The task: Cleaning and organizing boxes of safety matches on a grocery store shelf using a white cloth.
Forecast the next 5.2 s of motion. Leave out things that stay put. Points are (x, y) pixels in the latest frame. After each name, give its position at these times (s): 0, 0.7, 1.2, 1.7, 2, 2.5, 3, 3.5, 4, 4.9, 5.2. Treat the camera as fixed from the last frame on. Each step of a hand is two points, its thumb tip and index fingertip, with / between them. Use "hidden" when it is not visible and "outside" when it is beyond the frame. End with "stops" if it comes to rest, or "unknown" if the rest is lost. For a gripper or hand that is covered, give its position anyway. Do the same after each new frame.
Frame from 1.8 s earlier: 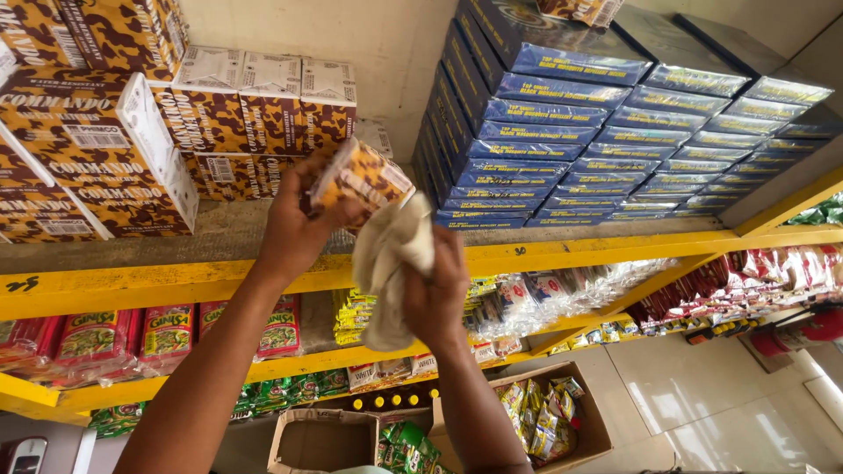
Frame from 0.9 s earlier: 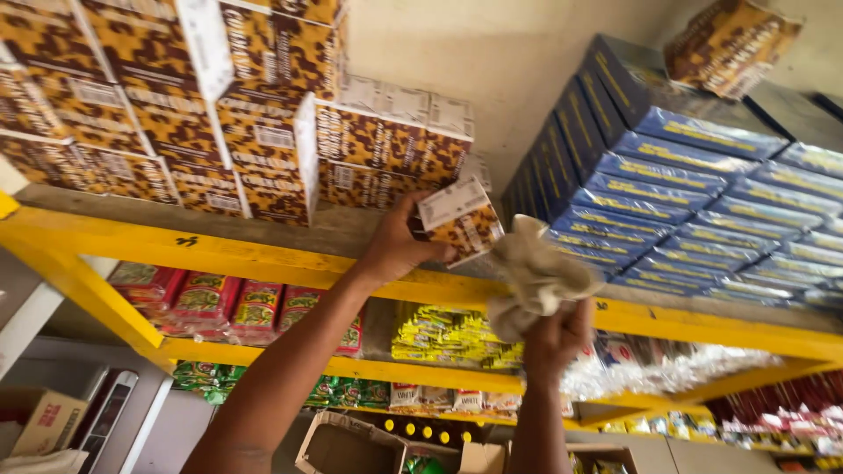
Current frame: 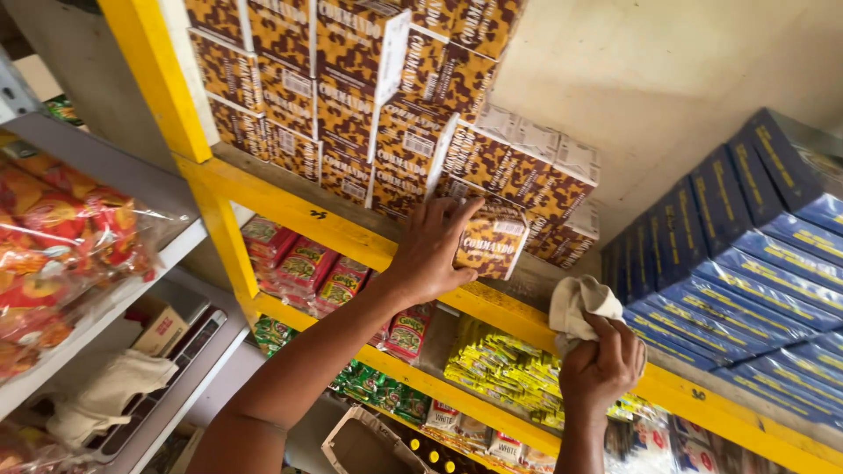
white cloth: (581, 308) (584, 310) (588, 315) (591, 316) (590, 318) (596, 320) (592, 319) (586, 328) (595, 349) (610, 359) (590, 353)
brown camouflage Commando match box: (489, 242) (491, 240) (490, 224) outside outside outside outside hidden hidden hidden hidden
left hand: (469, 270)/(479, 201) (499, 279)/(481, 194) (485, 260)/(457, 186) outside outside outside (311, 42)/outside (411, 89)/(401, 39) (646, 289)/(665, 283) outside outside
right hand: (598, 343)/(588, 321) (598, 345)/(592, 320) (604, 351)/(597, 324) (607, 350)/(598, 333) (609, 344)/(599, 333) (614, 340)/(604, 337) (609, 337)/(599, 334) (599, 363)/(594, 340) (590, 366)/(585, 353) (586, 361)/(589, 358) (578, 360)/(585, 360)

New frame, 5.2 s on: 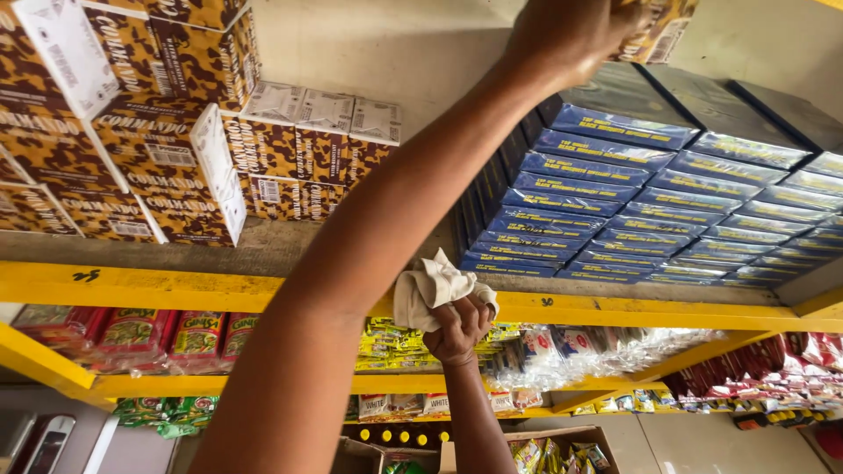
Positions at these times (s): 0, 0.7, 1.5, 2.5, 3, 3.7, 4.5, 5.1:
white cloth: (436, 291) (410, 366) (418, 405) (420, 394) (412, 398) (403, 400) (399, 404) (410, 403)
torn brown camouflage match package: (655, 26) (533, 262) (580, 286) (744, 98) (687, 68) (669, 58) stops
brown camouflage Commando match box: (411, 186) (411, 186) (411, 186) (411, 186) (411, 186) (411, 186) (420, 174) (427, 175)
left hand: (634, 6)/(620, 1) (509, 270)/(494, 249) (552, 300)/(589, 275) (648, 99)/(735, 80) (614, 89)/(676, 17) (437, 214)/(434, 183) (426, 222)/(435, 197) (445, 220)/(438, 188)
right hand: (429, 302)/(434, 300) (403, 366)/(425, 371) (436, 407)/(426, 401) (442, 403)/(433, 398) (434, 403)/(423, 399) (426, 403)/(415, 399) (423, 405)/(410, 402) (434, 413)/(424, 407)

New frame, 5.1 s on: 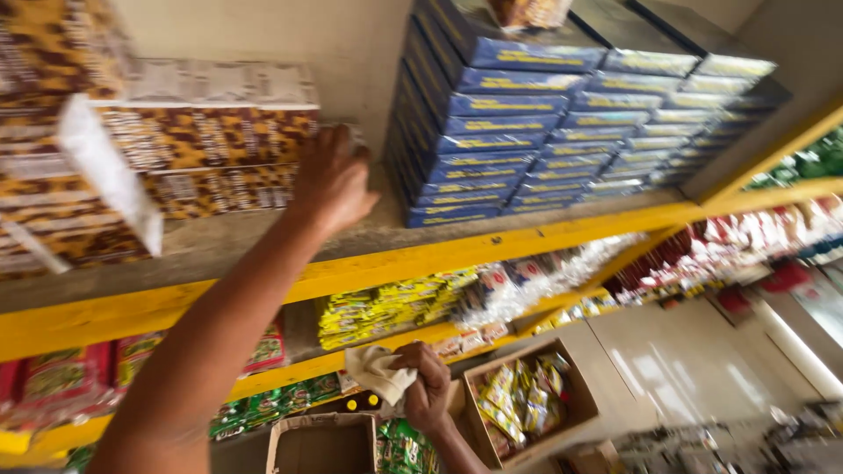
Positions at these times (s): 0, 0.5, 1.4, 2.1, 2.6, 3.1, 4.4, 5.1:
white cloth: (378, 371) (391, 368) (387, 370) (391, 372) (380, 378) (376, 386) (375, 380) (379, 259)
brown camouflage Commando match box: (342, 147) (363, 142) (369, 153) (365, 154) (321, 153) (318, 157) (311, 236) (211, 376)
left hand: (371, 189)/(357, 158) (364, 191)/(335, 148) (352, 161)/(341, 155) (351, 170)/(343, 155) (340, 169)/(343, 160) (346, 159)/(345, 157) (372, 253)/(298, 209) (335, 294)/(304, 243)
right hand: (403, 374)/(392, 371) (415, 370)/(405, 368) (414, 372)/(402, 368) (415, 373)/(405, 370) (403, 379)/(391, 376) (398, 381)/(387, 381) (406, 361)/(393, 361) (398, 282)/(395, 268)

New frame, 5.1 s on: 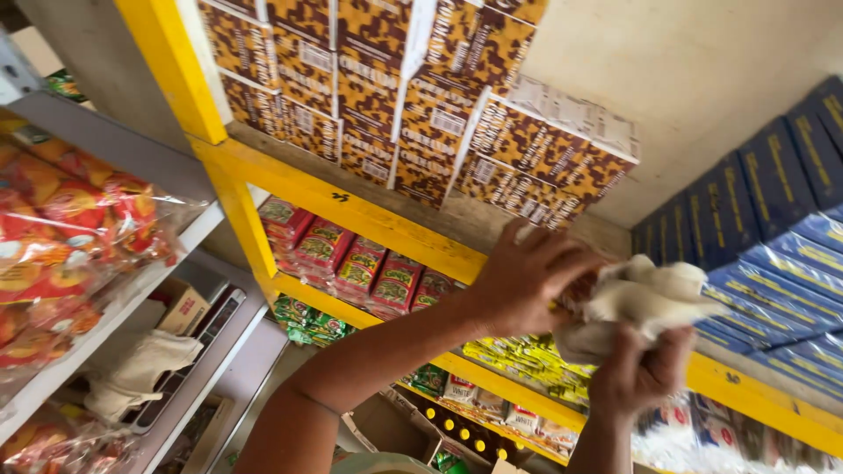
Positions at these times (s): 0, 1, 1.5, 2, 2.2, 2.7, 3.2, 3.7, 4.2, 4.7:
white cloth: (635, 305) (470, 355) (464, 361) (421, 359) (465, 329) (475, 337) (490, 395) (489, 382) (468, 401) (543, 395)
brown camouflage Commando match box: (580, 292) (418, 355) (402, 317) (432, 326) (430, 346) (439, 350) (459, 362) (467, 352) (453, 321) (459, 329)
left hand: (577, 307)/(597, 254) (409, 383)/(414, 331) (381, 325)/(377, 291) (417, 331)/(446, 342) (406, 333)/(426, 344) (421, 337)/(438, 343) (435, 389)/(441, 319) (436, 372)/(454, 327) (431, 352)/(436, 314) (417, 333)/(445, 350)
right hand: (639, 334)/(647, 321) (477, 354)/(475, 355) (480, 342)/(471, 343) (412, 388)/(416, 371) (481, 351)/(475, 349) (490, 356)/(487, 351) (496, 367)/(481, 364) (499, 377)/(482, 368) (489, 375)/(474, 366) (565, 399)/(554, 363)

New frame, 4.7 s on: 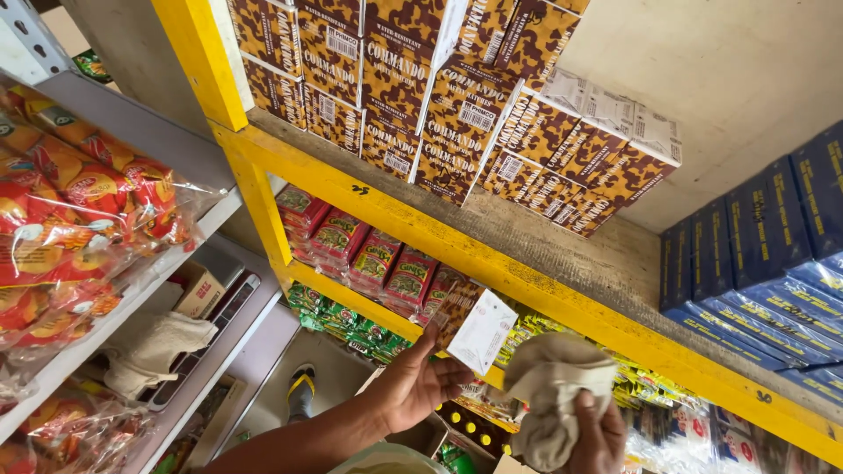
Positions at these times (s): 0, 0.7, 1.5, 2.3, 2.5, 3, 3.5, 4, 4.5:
white cloth: (557, 392) (465, 404) (536, 370) (541, 355) (518, 337) (512, 347) (524, 340) (550, 351) (553, 350)
brown camouflage Commando match box: (472, 324) (477, 315) (540, 231) (507, 207) (516, 212) (534, 214) (531, 219) (531, 219) (536, 212)
left hand: (429, 328)/(457, 345) (464, 363)/(448, 298) (514, 235)/(519, 198) (480, 208)/(476, 212) (490, 216)/(485, 210) (486, 235)/(492, 226) (471, 232)/(486, 213) (537, 263)/(503, 192) (561, 267)/(528, 179)
right hand: (581, 397)/(569, 360) (481, 395)/(476, 412) (545, 328)/(573, 273) (563, 297)/(565, 258) (542, 276)/(562, 235) (530, 294)/(550, 252) (558, 318)/(584, 289) (565, 327)/(586, 317) (573, 337)/(594, 325)

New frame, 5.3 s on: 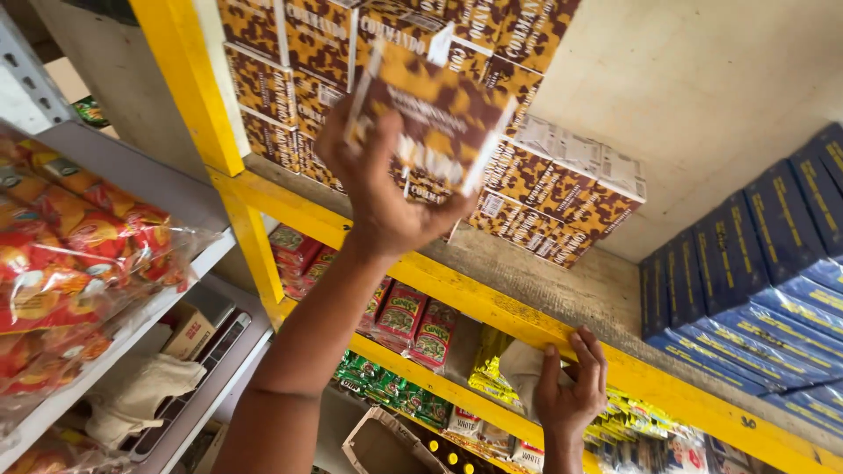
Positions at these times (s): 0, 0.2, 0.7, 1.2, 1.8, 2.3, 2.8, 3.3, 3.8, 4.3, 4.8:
white cloth: (523, 369) (524, 372) (526, 375) (526, 375) (526, 372) (531, 366) (577, 395) (591, 278) (599, 263) (643, 301) (594, 267)
brown camouflage Commando match box: (429, 121) (311, 2) outside outside hidden hidden hidden hidden hidden hidden hidden
brown camouflage Commando match box: (610, 198) (610, 198) (610, 198) (610, 198) (610, 198) (632, 208) (563, 283) (550, 275) (544, 278) (566, 266) (548, 270)
left hand: (471, 172)/(388, 115) (364, 43)/outside (365, 12)/outside (408, 84)/outside (588, 240)/(606, 209) (608, 225)/(652, 170) (533, 310)/(551, 233) (542, 310)/(571, 236) (538, 318)/(574, 256) (525, 285)/(559, 226) (524, 287)/(553, 244)
right hand: (553, 346)/(574, 338) (555, 348)/(576, 338) (556, 351)/(577, 343) (556, 350)/(578, 342) (555, 347)/(575, 338) (558, 348)/(577, 337) (639, 381)/(658, 372) (578, 287)/(579, 267) (564, 294)/(594, 270) (631, 320)/(630, 309) (581, 288)/(598, 273)

